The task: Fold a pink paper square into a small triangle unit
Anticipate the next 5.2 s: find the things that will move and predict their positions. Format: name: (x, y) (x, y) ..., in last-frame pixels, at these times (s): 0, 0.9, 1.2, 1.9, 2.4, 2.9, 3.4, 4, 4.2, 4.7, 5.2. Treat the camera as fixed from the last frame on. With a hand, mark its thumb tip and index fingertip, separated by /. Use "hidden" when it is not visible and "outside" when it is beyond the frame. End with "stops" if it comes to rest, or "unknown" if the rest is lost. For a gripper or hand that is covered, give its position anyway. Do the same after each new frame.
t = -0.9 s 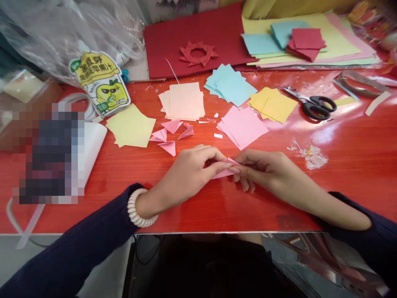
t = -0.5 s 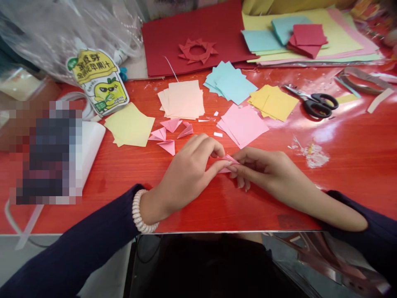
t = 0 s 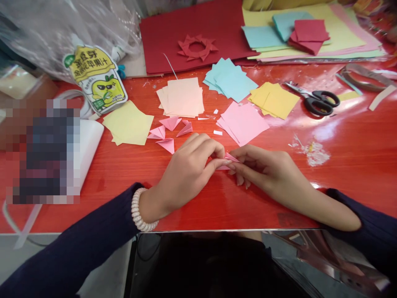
pink origami paper: (227, 162) (230, 156) (223, 165) (219, 166) (217, 166) (220, 168) (217, 164) (216, 166) (217, 167) (216, 170) (215, 174)
left hand: (226, 158)/(221, 162) (228, 157)/(220, 161) (224, 178)/(223, 162) (215, 161)/(215, 159) (219, 168)/(216, 163) (214, 164)/(213, 166) (206, 160)/(210, 157) (203, 166)/(205, 164) (204, 170)/(209, 163) (205, 173)/(203, 171) (202, 180)/(204, 175)
right hand: (230, 165)/(229, 167) (242, 158)/(237, 157) (245, 158)/(235, 165) (240, 177)/(227, 169) (238, 180)/(223, 171) (231, 163)/(224, 147) (228, 159)/(224, 157) (233, 162)/(225, 169) (232, 163)/(224, 168) (225, 168)/(228, 173) (224, 177)/(223, 178)

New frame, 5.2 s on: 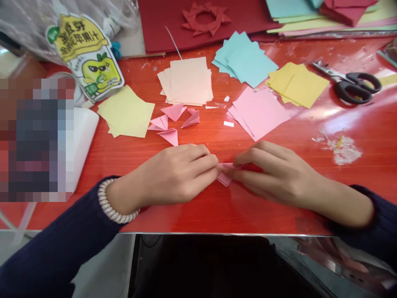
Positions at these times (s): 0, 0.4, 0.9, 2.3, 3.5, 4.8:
left hand: (210, 178)/(211, 173) (207, 183)/(214, 178) (205, 183)/(219, 179) (206, 182)/(216, 176) (206, 190)/(216, 179) (207, 201)/(211, 173)
right hand: (236, 176)/(233, 176) (240, 179)/(227, 175) (241, 179)/(231, 173) (246, 183)/(225, 173) (247, 188)/(229, 175) (260, 188)/(251, 174)

